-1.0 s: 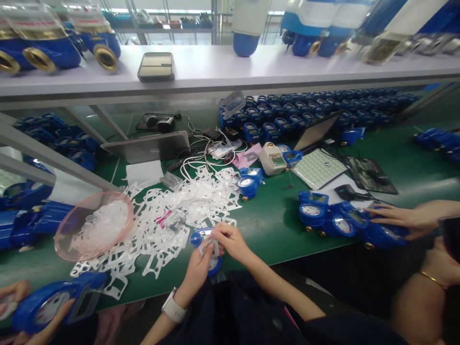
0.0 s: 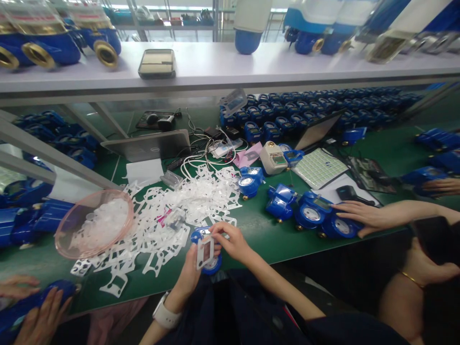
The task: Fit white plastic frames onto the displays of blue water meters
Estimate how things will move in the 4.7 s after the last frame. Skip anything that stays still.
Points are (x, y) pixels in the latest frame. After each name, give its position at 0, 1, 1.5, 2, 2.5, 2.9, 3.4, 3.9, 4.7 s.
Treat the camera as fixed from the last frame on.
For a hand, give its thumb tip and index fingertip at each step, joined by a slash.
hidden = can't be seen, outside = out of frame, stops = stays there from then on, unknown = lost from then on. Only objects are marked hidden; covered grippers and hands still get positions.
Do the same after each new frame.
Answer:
white plastic display frame: (206, 252) (201, 233) (207, 255) (216, 263) (218, 264) (203, 235) (213, 232) (209, 237) (208, 238)
left hand: (197, 240)/(214, 239) (187, 240)/(187, 240) (197, 253)/(206, 250) (211, 277)/(215, 276) (209, 277)/(219, 276) (187, 246)/(191, 243) (176, 244)/(181, 237) (183, 234)/(188, 237) (201, 241)/(197, 231)
right hand: (214, 235)/(212, 237) (235, 208)/(236, 210) (217, 245)/(216, 247) (227, 228)/(229, 230) (230, 213)/(231, 215) (226, 224)/(222, 225) (225, 234)/(226, 238) (217, 237)/(220, 241) (215, 236)/(219, 241)

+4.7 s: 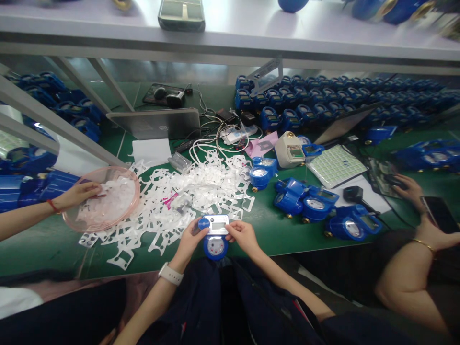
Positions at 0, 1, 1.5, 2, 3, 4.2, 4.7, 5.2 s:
blue water meter: (290, 196) (290, 196) (290, 196) (290, 196) (290, 196) (208, 234) stops
white plastic display frame: (216, 225) (218, 225) (219, 224) (219, 225) (218, 232) hidden (59, 262) (59, 262)
left hand: (208, 227)/(204, 218) (208, 227)/(204, 218) (209, 229)/(203, 219) (209, 230)/(203, 218) (210, 231)/(203, 223) (133, 224)/(134, 216) unknown

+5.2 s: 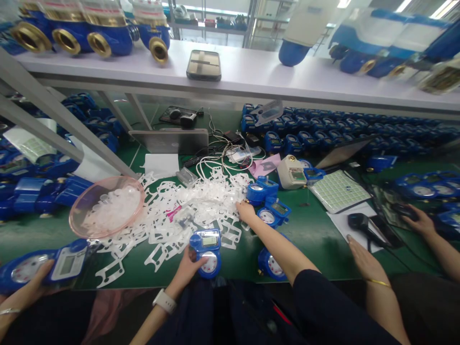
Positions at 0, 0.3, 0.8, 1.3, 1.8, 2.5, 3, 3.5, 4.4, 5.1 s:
white plastic display frame: hidden hidden hidden (219, 235) (215, 236) (211, 251) (210, 253) (230, 226) (210, 237) (214, 233)
right hand: (242, 214)/(238, 206) (243, 224)/(240, 209) (236, 216)/(237, 214) (223, 229)/(228, 227) (217, 253)/(214, 241) (214, 259)/(207, 250) (213, 256)/(209, 248) (243, 218)/(242, 223) (222, 236)/(219, 238) (211, 252)/(209, 247)

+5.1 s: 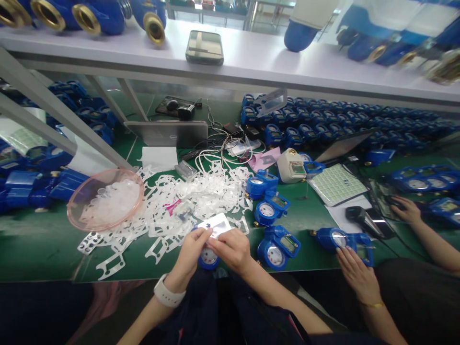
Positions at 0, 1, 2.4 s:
left hand: (213, 230)/(215, 236) (191, 228)/(192, 225) (201, 237)/(197, 227)
right hand: (212, 245)/(210, 240) (218, 234)/(220, 237) (216, 233)/(220, 236)

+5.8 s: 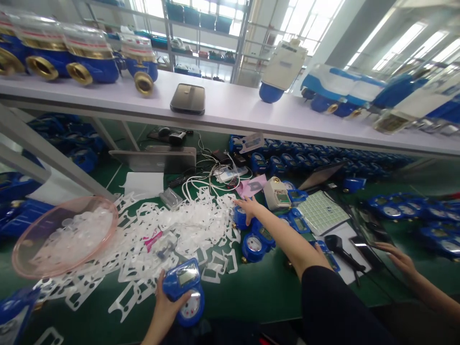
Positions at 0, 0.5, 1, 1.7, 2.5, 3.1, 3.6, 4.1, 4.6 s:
blue water meter: (185, 291) (189, 286) (189, 285) (184, 294) (175, 310) stops
blue water meter: (244, 215) (248, 198) (255, 202) stops
white plastic display frame: hidden hidden (232, 209) (224, 208) (189, 258) (191, 316) (190, 336) (187, 333) (197, 305)
right hand: (240, 223)/(233, 204) (251, 204)/(239, 200) (234, 214)/(231, 214) (223, 203)/(224, 202) (195, 240)/(193, 242) (198, 303)/(191, 297) (195, 308)/(190, 305) (201, 303)/(197, 307) (209, 286)/(209, 288)

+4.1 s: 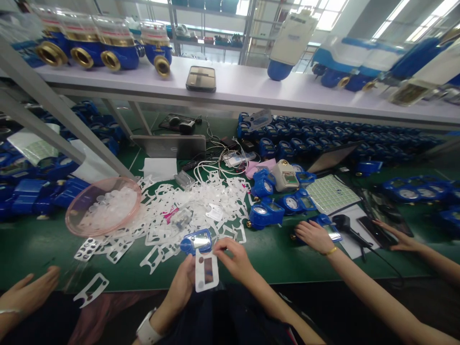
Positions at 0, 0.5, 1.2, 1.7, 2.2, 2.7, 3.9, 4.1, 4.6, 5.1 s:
white plastic display frame: (206, 271) (212, 255) (204, 262) (207, 264) (206, 263) (211, 268) (205, 238) (200, 243) stops
right hand: (216, 252)/(213, 255) (222, 240)/(223, 243) (222, 240)/(222, 241) (214, 284)/(216, 283) (243, 240)/(242, 233) (212, 257)/(214, 261) (215, 239)/(217, 243) (209, 240)/(212, 244) stops

